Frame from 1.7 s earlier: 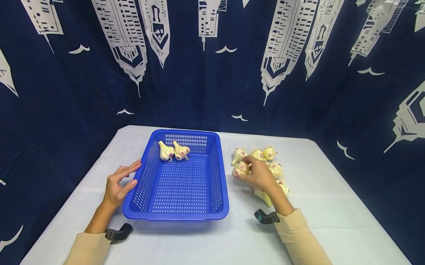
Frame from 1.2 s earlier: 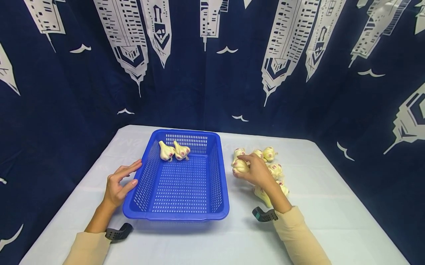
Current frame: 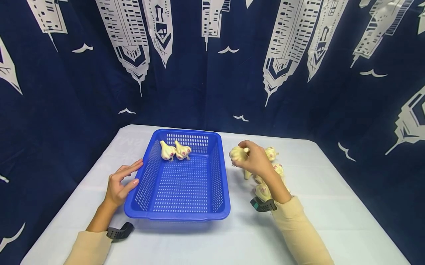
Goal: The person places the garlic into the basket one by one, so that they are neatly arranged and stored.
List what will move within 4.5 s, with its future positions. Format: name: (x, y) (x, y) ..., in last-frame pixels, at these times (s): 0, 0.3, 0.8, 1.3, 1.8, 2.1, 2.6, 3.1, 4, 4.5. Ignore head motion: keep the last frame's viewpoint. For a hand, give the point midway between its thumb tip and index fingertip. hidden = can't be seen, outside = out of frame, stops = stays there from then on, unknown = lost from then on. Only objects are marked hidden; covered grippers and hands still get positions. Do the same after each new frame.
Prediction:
white garlic bulb: (238, 155) (232, 152) (223, 148) (217, 143) (210, 138) (207, 136) (201, 138) (199, 148) (198, 152) (197, 152)
right hand: (241, 154) (235, 150) (226, 147) (221, 142) (213, 138) (209, 136) (204, 139) (204, 150) (203, 155) (202, 154)

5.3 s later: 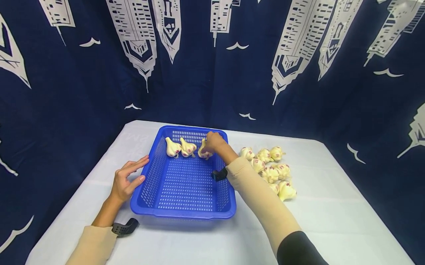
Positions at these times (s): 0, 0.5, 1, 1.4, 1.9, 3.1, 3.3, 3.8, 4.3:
white garlic bulb: (257, 166) (257, 166) (257, 166) (257, 166) (257, 166) (256, 168) (255, 167) (250, 163) (251, 153)
right hand: (210, 148) (215, 142) (227, 138) (235, 142) (251, 151) (260, 165) (259, 164) (256, 165) (254, 152)

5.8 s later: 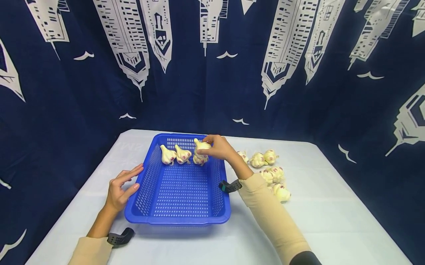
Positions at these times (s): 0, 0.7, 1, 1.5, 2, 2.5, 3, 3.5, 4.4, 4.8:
white garlic bulb: (203, 148) (190, 155) (184, 157) (178, 160) (169, 164) (167, 166) (165, 166) (164, 166) (164, 169) (165, 171)
right hand: (205, 147) (194, 154) (190, 155) (182, 158) (174, 162) (172, 167) (172, 168) (171, 166) (172, 169) (172, 171)

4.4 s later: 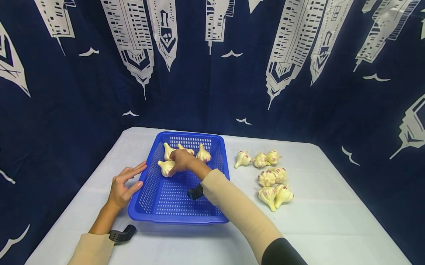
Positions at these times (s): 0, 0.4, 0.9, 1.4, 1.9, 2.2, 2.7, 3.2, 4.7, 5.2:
right hand: (175, 167) (175, 169) (176, 168) (181, 163) (189, 156) (196, 154) (210, 153) (222, 151) (265, 164) (268, 168)

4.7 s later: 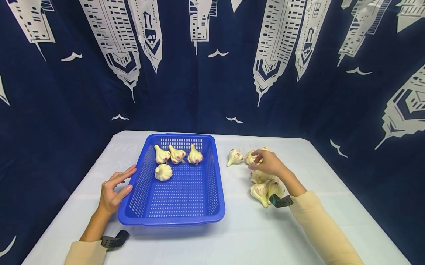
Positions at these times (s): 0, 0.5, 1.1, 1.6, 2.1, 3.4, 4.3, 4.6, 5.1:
white garlic bulb: (259, 177) (259, 177) (257, 176) (256, 176) (256, 168) (237, 147) (218, 143) (212, 143) (204, 145)
right hand: (255, 161) (258, 165) (256, 171) (255, 172) (257, 166) (239, 146) (218, 142) (212, 142) (206, 144)

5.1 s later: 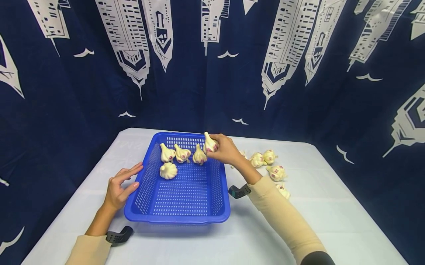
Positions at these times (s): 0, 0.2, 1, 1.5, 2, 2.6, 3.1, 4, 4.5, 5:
white garlic bulb: (211, 145) (211, 145) (199, 144) (192, 149) (187, 160) (187, 167) stops
right hand: (213, 144) (213, 144) (204, 144) (196, 150) (191, 161) (193, 168) (192, 168) (192, 162) (198, 157) (207, 158)

